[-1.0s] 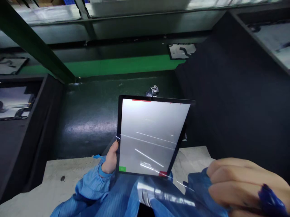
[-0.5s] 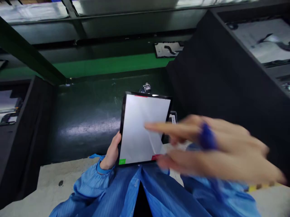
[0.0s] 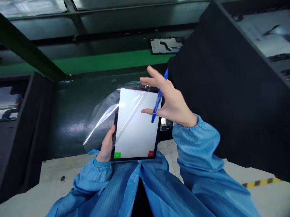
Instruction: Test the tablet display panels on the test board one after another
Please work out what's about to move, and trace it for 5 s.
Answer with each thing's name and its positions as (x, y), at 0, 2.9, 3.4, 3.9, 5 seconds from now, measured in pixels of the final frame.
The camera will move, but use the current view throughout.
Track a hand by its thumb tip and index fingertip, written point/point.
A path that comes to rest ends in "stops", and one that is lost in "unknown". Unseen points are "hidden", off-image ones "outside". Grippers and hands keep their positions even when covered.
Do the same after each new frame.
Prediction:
blue marker pen: (159, 96) hidden hidden (174, 88) (172, 95)
clear protective film: (116, 118) hidden hidden (138, 118) (134, 115)

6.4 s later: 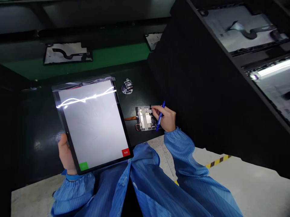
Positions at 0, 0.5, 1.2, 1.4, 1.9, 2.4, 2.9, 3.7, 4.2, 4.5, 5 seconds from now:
tablet display panel: (94, 125) (93, 120) (102, 149) (103, 135) (97, 133) (97, 133) (101, 131) (76, 87) (54, 48) (48, 42) (37, 45)
tablet display panel: (154, 41) (154, 41) (154, 41) (154, 41) (154, 41) (154, 41) (154, 41) (154, 41) (154, 41) (132, 31) (124, 48)
blue marker pen: (160, 116) (153, 133) (143, 111) (148, 114) (138, 124) (132, 127) (131, 96) (134, 95) stops
orange flex cable: (130, 118) (131, 115) (132, 112) (132, 114) (121, 124) (117, 124) (122, 120) stops
left hand: (64, 132)/(69, 131) (73, 138)/(78, 137) (82, 141)/(96, 134) (84, 133)/(98, 126) (111, 126)/(116, 123) (114, 126)/(115, 130) (98, 156)/(108, 140) (68, 36)/(71, 35) (98, 56)/(92, 50) (116, 53)/(112, 47) (73, 52)/(64, 44)
right hand: (153, 109)/(150, 108) (135, 124)/(132, 118) (127, 102)/(128, 89) (128, 112)/(135, 108) (118, 123)/(128, 119) (115, 124)/(121, 122) (127, 92)/(121, 80) (129, 89)/(123, 79) (130, 89)/(124, 81) stops

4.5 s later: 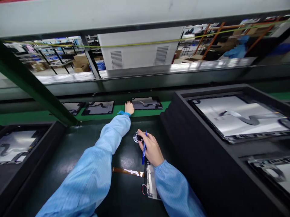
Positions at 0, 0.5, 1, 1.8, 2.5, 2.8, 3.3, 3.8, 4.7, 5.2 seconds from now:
tablet display panel: (98, 108) (93, 109) (111, 107) (87, 117) stops
tablet display panel: (16, 146) (16, 146) (16, 146) (15, 141) outside (88, 172) (115, 166) stops
tablet display panel: (147, 103) (142, 107) stops
blue marker pen: (145, 148) (145, 147) (145, 148) (145, 185) (145, 181) (151, 177) (144, 183) (124, 207) (144, 190) (138, 193)
orange flex cable: (129, 172) (129, 172) (129, 172) (126, 171) (127, 168) (140, 161) (134, 165) (119, 174) (123, 171) (124, 173)
left hand: (136, 108)/(135, 103) (109, 106)/(106, 102) (120, 108)/(115, 104) (14, 132)/(14, 132) outside (75, 184)/(75, 175) (102, 175)/(103, 160) (117, 150)/(115, 153) (116, 162)/(113, 161) (109, 175)/(107, 184)
right hand: (140, 141)/(136, 133) (140, 141)/(137, 134) (139, 141)/(136, 134) (135, 182)/(132, 174) (136, 175)/(134, 164) (139, 166)/(141, 156) (134, 170)/(138, 157) (105, 186)/(112, 197) (133, 173)/(133, 167) (121, 175)/(122, 176)

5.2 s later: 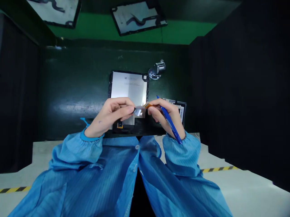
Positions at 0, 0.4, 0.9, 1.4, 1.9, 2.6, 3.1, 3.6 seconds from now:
tablet display panel: (129, 100) (129, 100) (129, 100) (129, 100) (128, 102) (137, 82) (133, 97) (130, 110)
blue marker pen: (170, 121) (170, 124) (169, 124) (166, 126) (169, 146) (171, 161) (188, 117) (190, 119)
clear protective film: hidden hidden hidden hidden hidden (140, 79) (135, 96) (131, 107)
orange flex cable: (147, 106) (147, 110) (146, 110) (146, 114) (153, 104) (153, 104) (153, 104) hidden
left hand: (137, 105)/(134, 114) (141, 108)/(141, 112) (141, 110)/(141, 113) (142, 113)/(143, 116) (112, 111)/(107, 113) (123, 98)/(127, 101) unknown
right hand: (147, 107)/(146, 109) (146, 109)/(145, 113) (146, 109)/(145, 114) (146, 114)/(147, 117) (156, 120)/(146, 112) (144, 133)/(159, 110) (181, 103)/(178, 102) (184, 104)/(180, 103)

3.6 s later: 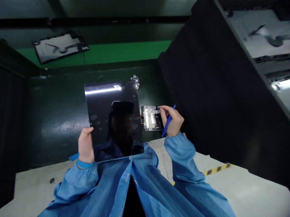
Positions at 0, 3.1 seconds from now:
tablet display panel: (115, 122) (127, 130)
blue marker pen: (169, 122) (153, 109)
clear protective film: (114, 119) (107, 120)
left hand: (94, 126)/(93, 126) (105, 133)/(110, 131)
right hand: (160, 109)/(157, 109) (131, 117)/(138, 80)

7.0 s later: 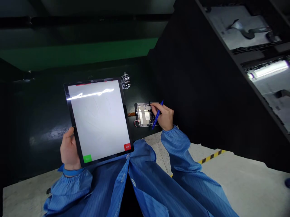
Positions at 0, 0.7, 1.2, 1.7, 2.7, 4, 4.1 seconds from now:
tablet display panel: (99, 121) (103, 138) (104, 131) (104, 130) (104, 130) (52, 45) (51, 45)
blue marker pen: (158, 115) (152, 106) (155, 109) (140, 122) (136, 127) (133, 106) (133, 108)
orange flex cable: (131, 114) (139, 104) (136, 109) (127, 116) (120, 121) (117, 116) (117, 116)
left hand: (74, 127)/(80, 124) (77, 144)/(94, 134) (85, 126)/(96, 116) (117, 120)/(121, 119) (117, 125)/(116, 129) (48, 42)/(53, 37) (48, 42)/(53, 37)
right hand: (152, 107)/(148, 106) (133, 109)/(150, 83) (135, 109)/(143, 101) (123, 118)/(131, 114) (116, 126)/(125, 119) (124, 101)/(123, 94) (124, 104)/(123, 96)

